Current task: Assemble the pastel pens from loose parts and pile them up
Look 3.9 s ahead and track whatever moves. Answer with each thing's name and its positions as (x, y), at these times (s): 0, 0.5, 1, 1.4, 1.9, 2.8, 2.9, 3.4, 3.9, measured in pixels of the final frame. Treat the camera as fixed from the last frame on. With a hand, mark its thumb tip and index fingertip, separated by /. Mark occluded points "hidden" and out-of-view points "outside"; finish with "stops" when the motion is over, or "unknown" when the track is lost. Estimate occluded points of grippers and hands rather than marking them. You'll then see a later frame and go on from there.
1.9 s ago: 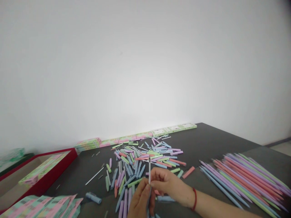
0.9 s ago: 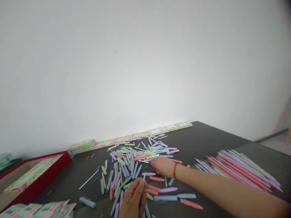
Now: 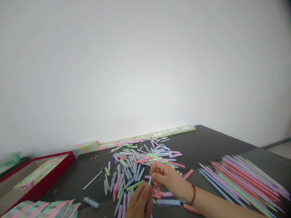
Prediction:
blue tapered pen front barrel: (190, 200) (190, 200) (183, 192) (178, 185) (159, 163) (153, 184) (154, 185) (150, 195) (150, 192)
left hand: (149, 184)/(153, 196) (146, 183)/(149, 193) (145, 183)/(148, 193) (147, 184)/(150, 194) (150, 185)/(151, 197) (149, 194)/(152, 201) (147, 194)/(151, 200) (144, 199)/(151, 196) (144, 198)/(151, 193)
right hand: (150, 174)/(153, 175) (173, 188)/(172, 186) (177, 198)/(175, 194) (183, 190)/(184, 190) (160, 162)/(161, 166) (151, 187)/(154, 185) (152, 188)/(155, 190) (153, 192)/(159, 199) (152, 192)/(158, 197)

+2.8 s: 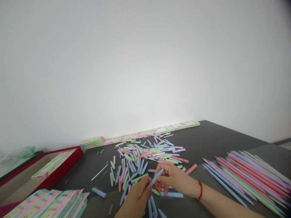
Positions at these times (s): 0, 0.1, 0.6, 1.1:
blue tapered pen front barrel: (156, 177) (157, 178) (153, 187) (153, 185)
left hand: (152, 186)/(155, 192) (150, 186)/(154, 192) (148, 191)/(154, 188) (148, 190)/(155, 185)
right hand: (154, 180)/(157, 178) (155, 180)/(158, 183) (156, 184)/(162, 191) (156, 185)/(161, 189)

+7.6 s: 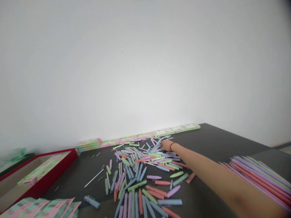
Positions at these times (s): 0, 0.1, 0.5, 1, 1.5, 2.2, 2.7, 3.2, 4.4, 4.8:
small blue pen clicker: hidden hidden hidden hidden hidden hidden (158, 180) (158, 184) (157, 184) (158, 190)
right hand: (160, 149)/(160, 146) (160, 149)/(160, 146) (155, 153)/(156, 151) (157, 177)/(155, 180) (146, 161)/(147, 162) (137, 161)/(139, 159) (156, 185)/(160, 189) (157, 190)/(160, 194) (161, 182)/(154, 184) (162, 191)/(152, 189)

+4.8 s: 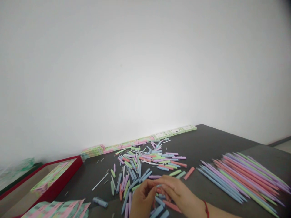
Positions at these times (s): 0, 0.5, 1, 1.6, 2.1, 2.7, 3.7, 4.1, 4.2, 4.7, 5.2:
small blue pen clicker: (159, 186) (163, 188) (168, 171) (164, 188) hidden hidden hidden hidden hidden hidden hidden
blue pen rear barrel: hidden outside outside (157, 195) (160, 201) (155, 194) (159, 198) (160, 200) (154, 194) (150, 195) (149, 193)
white ink refill: hidden hidden hidden hidden hidden hidden hidden hidden hidden (162, 183) (161, 177)
left hand: (158, 187)/(159, 191) (162, 191)/(159, 194) outside (160, 196)/(161, 196) (163, 200)/(166, 201) (158, 190)/(159, 192) unknown
right hand: (161, 186)/(153, 185) (164, 189)/(161, 189) (171, 169)/(169, 171) (164, 187)/(162, 188) (164, 190)/(165, 194) (170, 174)/(169, 176) (156, 162)/(156, 157) (153, 164)/(153, 159) (160, 165)/(160, 165) (175, 175)/(175, 180) (171, 167)/(172, 172)

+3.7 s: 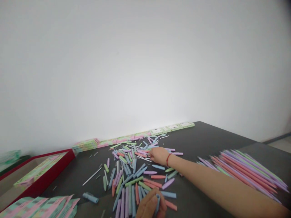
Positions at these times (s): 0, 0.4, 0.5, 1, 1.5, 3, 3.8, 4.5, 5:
blue pen rear barrel: (153, 196) (154, 198) (147, 192) (143, 193) (143, 190) hidden (142, 195) hidden hidden
white ink refill: hidden hidden hidden (157, 180) (156, 174) (150, 177) (145, 173) (147, 178) (151, 181)
white ink refill: hidden hidden hidden hidden hidden hidden (148, 186) (154, 189) (167, 199)
right hand: (152, 157)/(151, 153) (149, 159)/(149, 154) (155, 160)/(156, 160) (171, 171)/(171, 176) (167, 163)/(168, 168) unknown

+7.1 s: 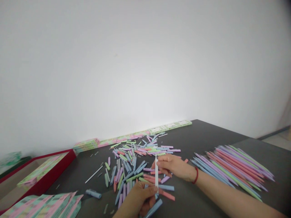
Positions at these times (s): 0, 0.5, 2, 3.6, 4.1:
white ink refill: (156, 173) (157, 174) (155, 172) hidden (144, 172)
left hand: (159, 186)/(162, 194) (158, 187)/(163, 194) (154, 203)/(165, 195) unknown
right hand: (156, 163)/(154, 170) (155, 162)/(155, 169) (154, 161)/(153, 167) (153, 159)/(153, 158) (145, 155)/(146, 160)

